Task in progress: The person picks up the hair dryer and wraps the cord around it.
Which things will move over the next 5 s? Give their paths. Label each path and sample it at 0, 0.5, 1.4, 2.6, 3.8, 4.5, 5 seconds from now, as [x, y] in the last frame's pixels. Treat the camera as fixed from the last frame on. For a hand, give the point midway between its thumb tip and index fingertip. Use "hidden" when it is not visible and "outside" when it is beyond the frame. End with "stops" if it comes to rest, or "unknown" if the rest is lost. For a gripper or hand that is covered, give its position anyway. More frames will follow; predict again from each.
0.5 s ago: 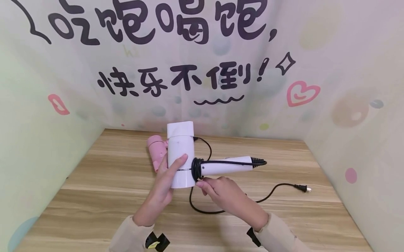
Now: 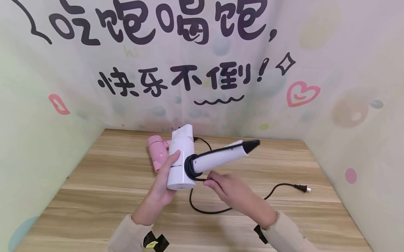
white hair dryer with black cord: [187, 161] [191, 167] [198, 181] [192, 171] [188, 163] stops
left hand: [182, 153] [188, 160] [197, 171] [189, 161] [183, 153] [182, 153] [185, 155]
right hand: [206, 184] [211, 178] [221, 177] [216, 177] [199, 190] [201, 190] [206, 191]

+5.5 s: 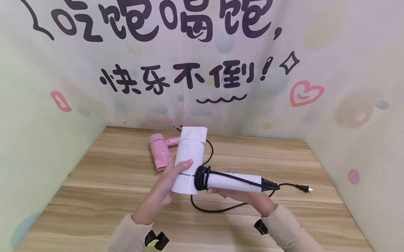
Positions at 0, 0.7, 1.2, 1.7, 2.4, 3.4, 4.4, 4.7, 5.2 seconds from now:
white hair dryer with black cord: [194, 169] [201, 180] [201, 178] [209, 168] [229, 158] [233, 156] stops
left hand: [191, 159] [200, 167] [201, 166] [207, 160] [222, 155] [225, 151] [186, 144] [171, 144] [157, 145]
right hand: [208, 192] [216, 183] [220, 178] [221, 175] [237, 166] [242, 161] [240, 165] [233, 175] [224, 192]

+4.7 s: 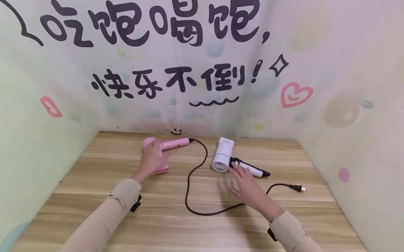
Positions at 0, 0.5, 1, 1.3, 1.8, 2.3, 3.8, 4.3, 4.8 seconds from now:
pink hair dryer with black cord: [154, 149] [155, 150] [155, 150] [155, 151] [155, 152] [157, 156] [170, 173] [173, 174] [176, 173]
left hand: [164, 147] [150, 149] [153, 151] [154, 152] [154, 154] [158, 157] [164, 163] [169, 164] [173, 163]
right hand: [227, 176] [217, 194] [210, 201] [210, 203] [210, 203] [211, 192] [242, 169] [244, 168] [239, 169]

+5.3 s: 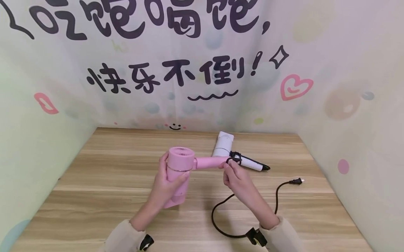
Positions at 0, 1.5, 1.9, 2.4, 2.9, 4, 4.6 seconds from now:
pink hair dryer with black cord: [182, 171] [186, 174] [186, 173] [182, 172] [185, 177] [188, 182] [190, 176]
left hand: [180, 163] [186, 162] [186, 160] [181, 158] [186, 162] [193, 169] [193, 165]
right hand: [221, 168] [195, 179] [194, 179] [196, 184] [212, 174] [216, 169] [213, 182]

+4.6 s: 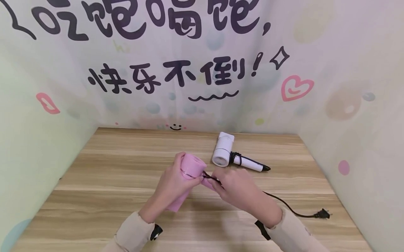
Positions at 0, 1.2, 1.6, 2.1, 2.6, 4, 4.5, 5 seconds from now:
pink hair dryer with black cord: [191, 176] [187, 174] [188, 178] [190, 182] [190, 183] [188, 179] [183, 172] [184, 171]
left hand: [193, 166] [189, 160] [190, 162] [193, 165] [194, 166] [191, 166] [184, 157] [184, 157]
right hand: [214, 183] [199, 186] [200, 177] [210, 173] [217, 177] [218, 176] [210, 186] [205, 185]

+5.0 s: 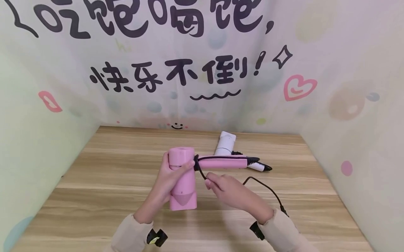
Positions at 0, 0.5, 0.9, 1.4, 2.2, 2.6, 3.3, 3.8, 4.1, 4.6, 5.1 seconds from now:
pink hair dryer with black cord: [185, 171] [189, 175] [190, 176] [190, 180] [192, 182] [192, 179] [188, 168] [187, 166] [188, 169] [189, 170] [189, 173]
left hand: [185, 156] [190, 160] [190, 161] [193, 164] [198, 169] [198, 166] [190, 154] [186, 152] [188, 154] [188, 155] [190, 158]

